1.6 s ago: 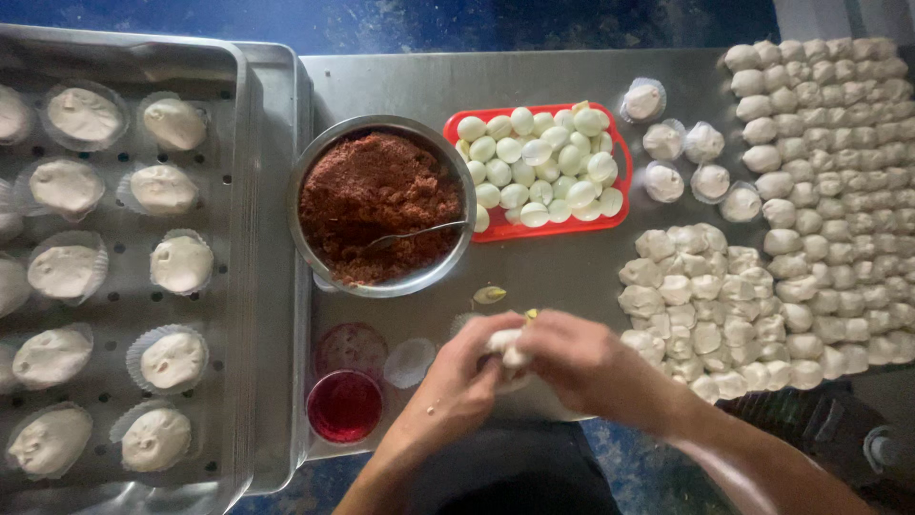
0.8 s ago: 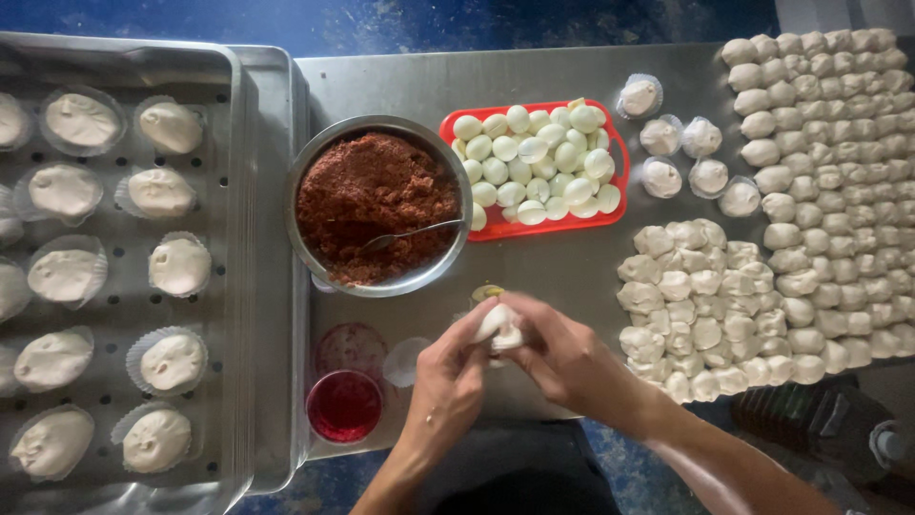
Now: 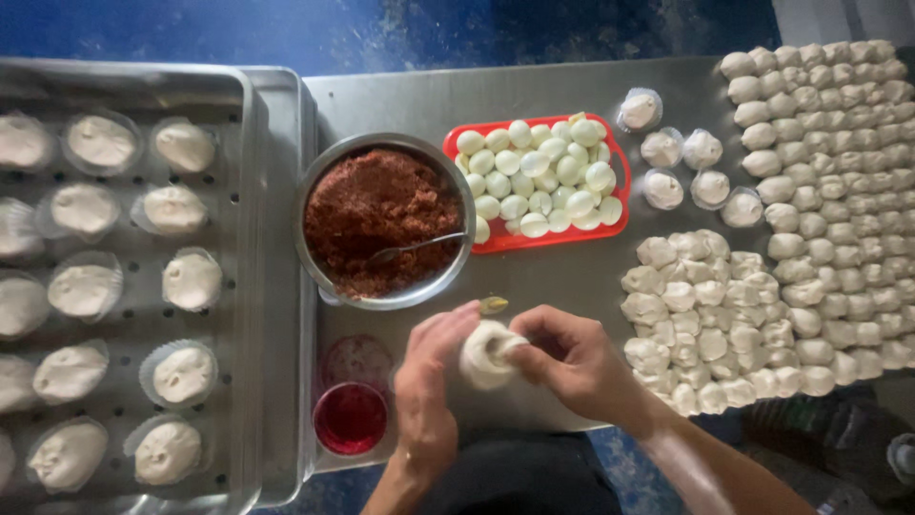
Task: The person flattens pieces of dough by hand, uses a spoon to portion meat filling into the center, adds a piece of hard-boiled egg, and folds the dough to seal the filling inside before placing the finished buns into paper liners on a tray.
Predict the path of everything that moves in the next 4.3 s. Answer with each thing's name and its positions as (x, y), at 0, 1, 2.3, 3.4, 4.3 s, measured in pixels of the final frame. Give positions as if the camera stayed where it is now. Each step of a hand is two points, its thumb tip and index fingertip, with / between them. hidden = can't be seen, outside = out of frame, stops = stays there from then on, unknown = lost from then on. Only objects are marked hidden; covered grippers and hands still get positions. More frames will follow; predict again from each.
filled dough bun: (489, 355) (515, 323) (487, 348) (502, 392) (594, 277)
white paper liner: hidden (483, 343) (483, 343) (483, 343) (597, 287)
left hand: (434, 361)/(471, 311) (419, 297)/(375, 269) (425, 332)/(483, 313) (463, 397)/(460, 377) (497, 362)/(499, 352)
right hand: (513, 353)/(509, 341) (543, 332)/(544, 327) (519, 351)/(518, 337) (508, 412)/(508, 375) (584, 290)/(603, 273)

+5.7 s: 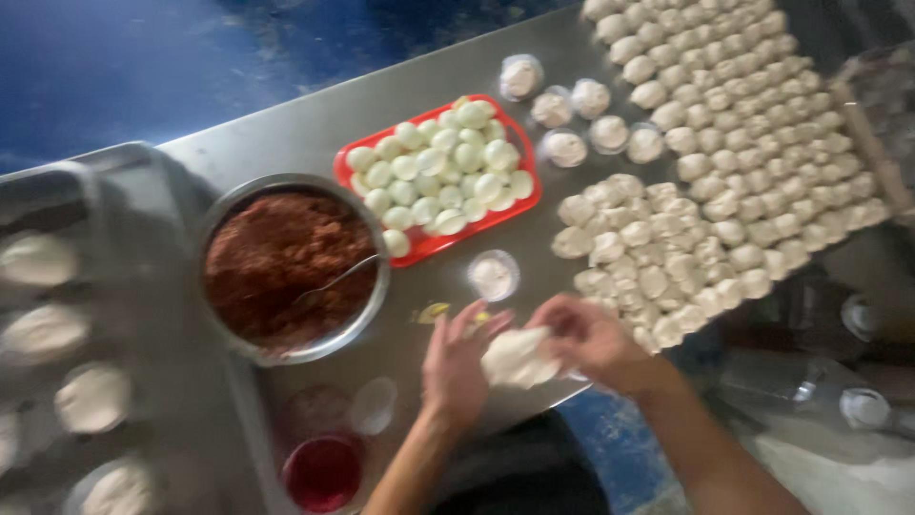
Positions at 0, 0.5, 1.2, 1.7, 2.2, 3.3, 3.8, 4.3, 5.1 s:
dough piece for a bun: (520, 358) (425, 392) (403, 398) (396, 410) (406, 406) (404, 394) (409, 393) (403, 389) (382, 408)
left hand: (441, 315)/(487, 301) (342, 333)/(409, 288) (301, 382)/(363, 332) (299, 387)/(371, 361) (297, 383)/(363, 367) (309, 375)/(368, 356) (332, 359)/(376, 338) (334, 361)/(376, 345) (302, 357)/(360, 338)
right hand: (540, 347)/(531, 330) (424, 395)/(415, 369) (423, 402)/(420, 372) (428, 396)/(427, 370) (440, 391)/(442, 375) (420, 393)/(418, 374) (434, 370)/(433, 375) (428, 399)/(426, 388) (652, 397)/(658, 414)

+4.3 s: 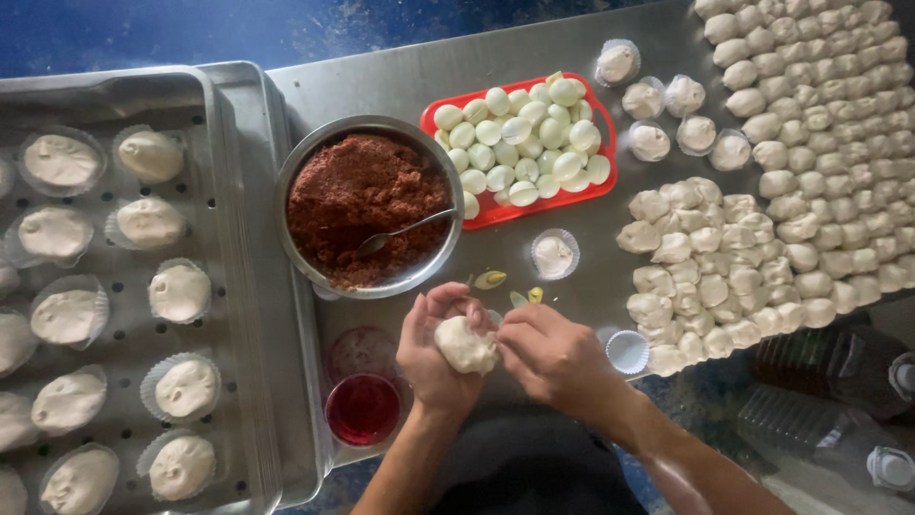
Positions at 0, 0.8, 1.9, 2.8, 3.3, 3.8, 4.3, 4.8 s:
dough piece for a bun: (466, 343) (459, 349) (446, 373) (393, 345) (344, 320) (357, 271) (313, 303) (351, 301)
metal spoon: (405, 229) (405, 229) (405, 229) (369, 246) (381, 269) (367, 253) (391, 261) (390, 264)
portion of meat filling: hidden hidden hidden hidden (361, 276) (343, 260) (317, 306) (353, 303)
left hand: (418, 299)/(461, 290) (397, 287)/(458, 276) (376, 309)/(448, 249) (385, 346)/(395, 333) (342, 317)/(347, 312) (328, 275)/(346, 257) (285, 299)/(299, 284) (330, 293)/(344, 280)
right hand: (503, 350)/(504, 338) (694, 403)/(698, 421) (464, 346)/(475, 245) (385, 245)/(387, 235) (394, 269)/(386, 271) (402, 266)/(377, 251) (424, 271)/(408, 260) (420, 266)/(402, 264)

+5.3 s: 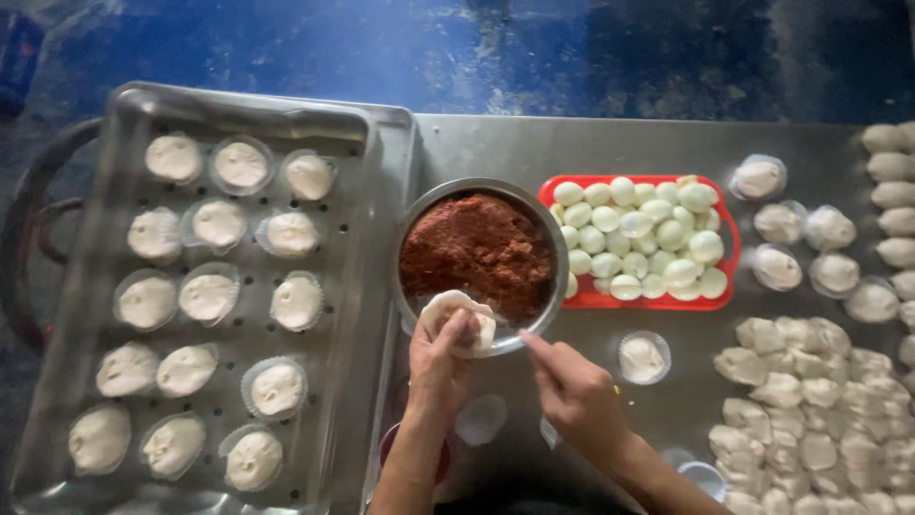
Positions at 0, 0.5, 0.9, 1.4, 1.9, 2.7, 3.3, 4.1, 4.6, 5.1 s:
dough piece for a bun: (457, 323) (477, 355) (523, 377) (580, 385) (556, 394) (569, 409) (564, 393) (581, 423) (588, 426) (582, 420)
metal spoon: (515, 330) (531, 292) stops
egg yolk piece: (618, 383) (618, 383) (616, 378) (592, 380) hidden hidden hidden hidden hidden hidden
hard-boiled egg wedge: (601, 389) (601, 389) (601, 389) (601, 387) (601, 385) (574, 407) (560, 392) (585, 422) hidden hidden
portion of meat filling: (465, 326) (477, 356) (526, 381) (581, 398) (557, 396) (557, 410) (564, 382) hidden hidden hidden
left hand: (457, 310)/(458, 299) (453, 344)/(475, 329) (514, 365)/(527, 351) (576, 374)/(591, 363) (556, 390)/(562, 369) (574, 414)/(576, 384) (566, 400)/(564, 363) (586, 436)/(591, 399) (587, 432)/(602, 400) (581, 429)/(580, 363)
right hand: (542, 361)/(531, 331) (620, 312)/(614, 300) (613, 388)/(627, 375) (602, 401)/(608, 383) (600, 399)/(608, 385) (610, 438)/(602, 404) (595, 436)/(599, 410) (617, 442)/(613, 416) (616, 439)/(624, 424) (605, 437)/(605, 415)

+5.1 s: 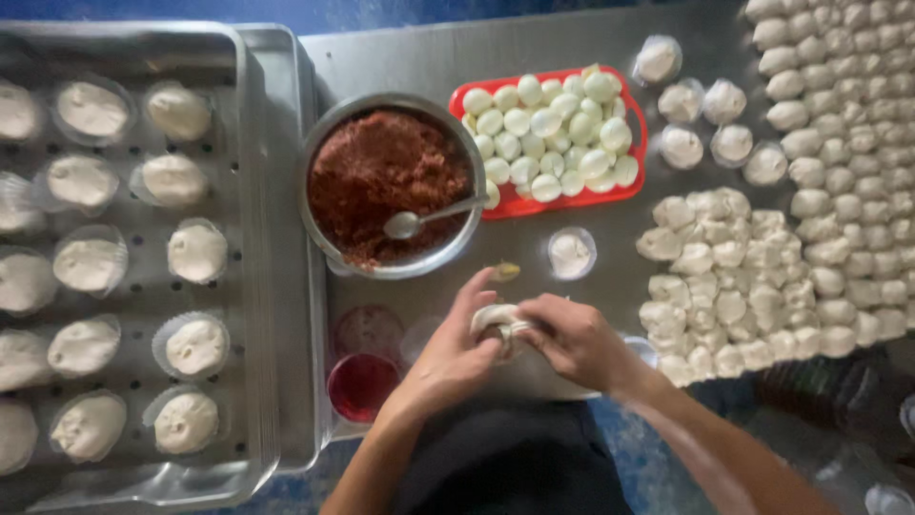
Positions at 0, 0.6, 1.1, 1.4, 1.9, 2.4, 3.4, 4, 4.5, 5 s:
dough piece for a bun: (499, 326) (500, 322) (497, 320) (496, 318) (466, 328) (488, 332) (487, 337) (498, 315) (495, 322) (483, 342)
white paper liner: (496, 343) (496, 343) (496, 343) (496, 343) hidden hidden hidden (481, 325) (493, 322) (483, 346)
left hand: (499, 334)/(492, 273) (492, 326)/(495, 289) (478, 317)/(477, 283) (471, 319)/(478, 281) (444, 367)/(457, 289) (461, 346)/(506, 279) (432, 321)/(490, 293) (448, 319)/(481, 323) (445, 317)/(479, 324) (450, 304)/(482, 300)
right hand: (522, 337)/(520, 316) (510, 339)/(515, 322) (511, 336)/(505, 318) (505, 337)/(501, 322) (501, 348)/(493, 317) (516, 353)/(512, 333) (500, 336)/(501, 326) (509, 332)/(510, 292) (498, 342)/(483, 322) (509, 350)/(503, 319)

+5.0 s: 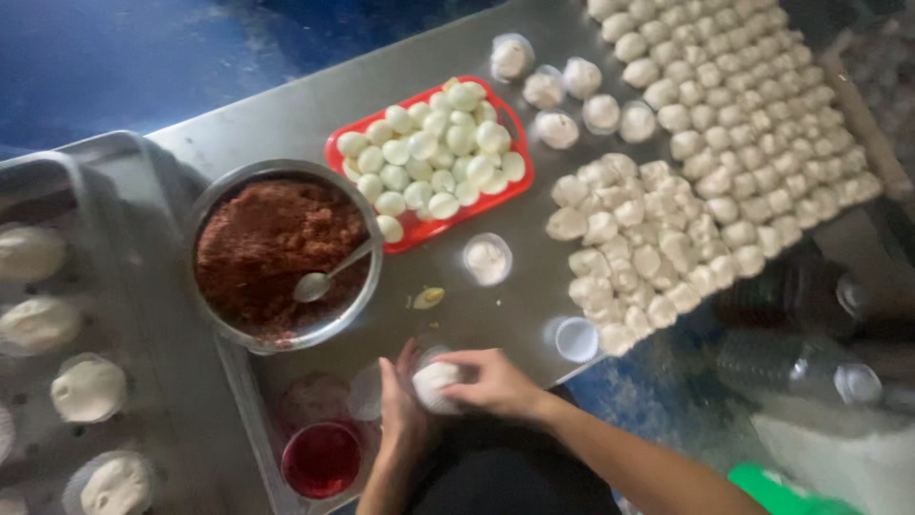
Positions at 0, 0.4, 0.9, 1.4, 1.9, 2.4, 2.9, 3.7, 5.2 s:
filled dough bun: (486, 259) (486, 259) (515, 270) (447, 52) (427, 85) stops
dough piece for a bun: (437, 385) (569, 211) (586, 39) (545, 75) stops
dough piece: (570, 190) (570, 190) (570, 190) (570, 190) (548, 225) (386, 439) (343, 500) (363, 440) (298, 430)
metal spoon: (336, 270) (336, 270) (336, 270) (336, 270) (336, 270) (336, 270) (336, 270) (308, 354) (313, 370)
white paper liner: (486, 262) (486, 262) (520, 272) (447, 49) (428, 88) stops
white paper liner: (436, 391) (568, 218) (586, 41) (546, 77) stops
white paper liner: (429, 358) (453, 453) stops
left hand: (382, 366)/(417, 348) (514, 311)/(516, 307) (525, 257)/(522, 256) (484, 40)/(475, 61) (463, 256)/(464, 240) (240, 458)/(305, 362) (164, 502)/(243, 392) (332, 421)/(336, 402) (238, 455)/(255, 434)
right hand: (447, 395)/(435, 364) (575, 201)/(576, 178) (596, 29)/outside (639, 240)/(624, 238) (558, 225)/(562, 204) (303, 482)/(308, 398) outside/(231, 487) (301, 369)/(307, 355) (295, 384)/(286, 384)

